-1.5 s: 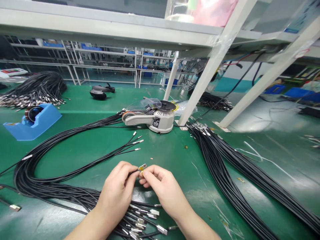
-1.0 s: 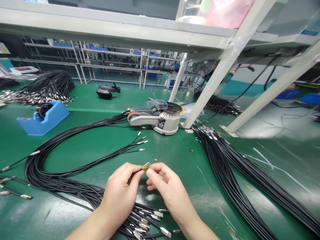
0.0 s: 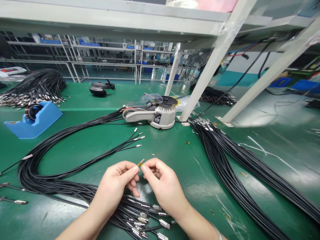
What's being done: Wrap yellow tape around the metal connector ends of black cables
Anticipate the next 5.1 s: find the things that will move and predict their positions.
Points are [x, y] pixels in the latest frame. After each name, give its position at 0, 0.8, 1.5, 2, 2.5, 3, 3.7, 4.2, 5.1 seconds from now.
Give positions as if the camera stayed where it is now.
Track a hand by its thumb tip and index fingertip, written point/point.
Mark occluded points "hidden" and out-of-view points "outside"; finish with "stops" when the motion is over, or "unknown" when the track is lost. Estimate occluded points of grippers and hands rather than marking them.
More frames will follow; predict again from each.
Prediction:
black cable with metal connector: [141, 162] [141, 162] [146, 179] [147, 180] [148, 173] [146, 176] [149, 180] stops
small piece of yellow tape: [139, 165] [139, 165] [144, 181] [146, 177] [148, 173] [149, 175] [150, 180] stops
left hand: [141, 166]/[138, 176] [139, 167]/[138, 177] [145, 180]/[138, 192] [148, 181]/[147, 190] [147, 175]/[149, 181] [120, 174]/[124, 171] [146, 180]/[145, 187] [148, 181]/[147, 189] [149, 180]/[150, 194]
right hand: [142, 165]/[142, 171] [141, 165]/[141, 172] [146, 177]/[145, 179] [149, 177]/[152, 182] [149, 171]/[152, 176] [153, 171]/[154, 178] [153, 177]/[155, 182] [152, 178]/[156, 184] [152, 180]/[156, 185]

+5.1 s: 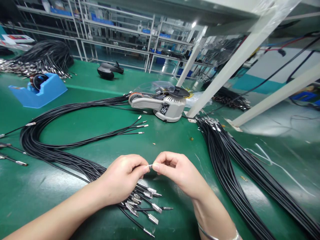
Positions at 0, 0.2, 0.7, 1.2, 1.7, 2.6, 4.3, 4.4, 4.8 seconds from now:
black cable with metal connector: hidden hidden hidden [146, 110] [140, 119] [148, 151] hidden [142, 152] [140, 147]
small piece of yellow tape: hidden hidden hidden hidden hidden hidden [187, 97] [175, 111] [143, 150]
left hand: [149, 165]/[147, 178] [147, 166]/[148, 179] [130, 149]/[135, 149] [127, 120]/[125, 122] [137, 128]/[138, 130] [139, 151]/[144, 153] unknown
right hand: [153, 165]/[155, 170] [150, 166]/[153, 171] [167, 154]/[163, 160] [160, 155]/[157, 160] [160, 155]/[156, 160] [152, 150]/[153, 155] [185, 97]/[182, 99] [175, 109]/[173, 114] [145, 149]/[145, 160]

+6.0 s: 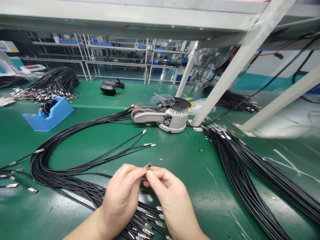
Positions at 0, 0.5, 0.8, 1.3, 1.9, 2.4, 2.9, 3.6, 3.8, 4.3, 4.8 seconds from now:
black cable with metal connector: [148, 167] [147, 166] [145, 166] [146, 164] [144, 167] [145, 168] [141, 179] [150, 180] [150, 184] [151, 182] [150, 181]
small piece of yellow tape: [146, 169] [145, 168] [145, 171] [145, 168] [143, 169] [143, 170] [139, 181] [149, 182] stops
left hand: [139, 176]/[151, 172] [141, 171]/[145, 167] [139, 171]/[144, 174] [138, 172]/[144, 169] [142, 169]/[141, 178] [142, 171]/[141, 181] [139, 182]/[130, 194] [149, 183]/[149, 188] [152, 186]/[152, 197] [151, 183]/[152, 187] [147, 181]/[149, 185]
right hand: [146, 171]/[145, 175] [146, 168]/[145, 173] [146, 170]/[142, 172] [150, 167]/[146, 169] [145, 170]/[144, 175] [144, 170]/[144, 175] [141, 180]/[143, 179] [153, 178]/[154, 183] [151, 181]/[153, 187] [153, 180]/[152, 185] [154, 178]/[154, 185]

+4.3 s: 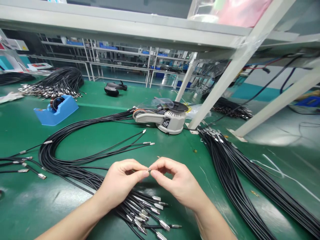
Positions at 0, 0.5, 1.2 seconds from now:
left hand: [150, 172]/[150, 175] [146, 171]/[147, 174] [142, 167]/[147, 165]
right hand: [151, 170]/[150, 174] [152, 168]/[152, 174] [154, 163]/[155, 168]

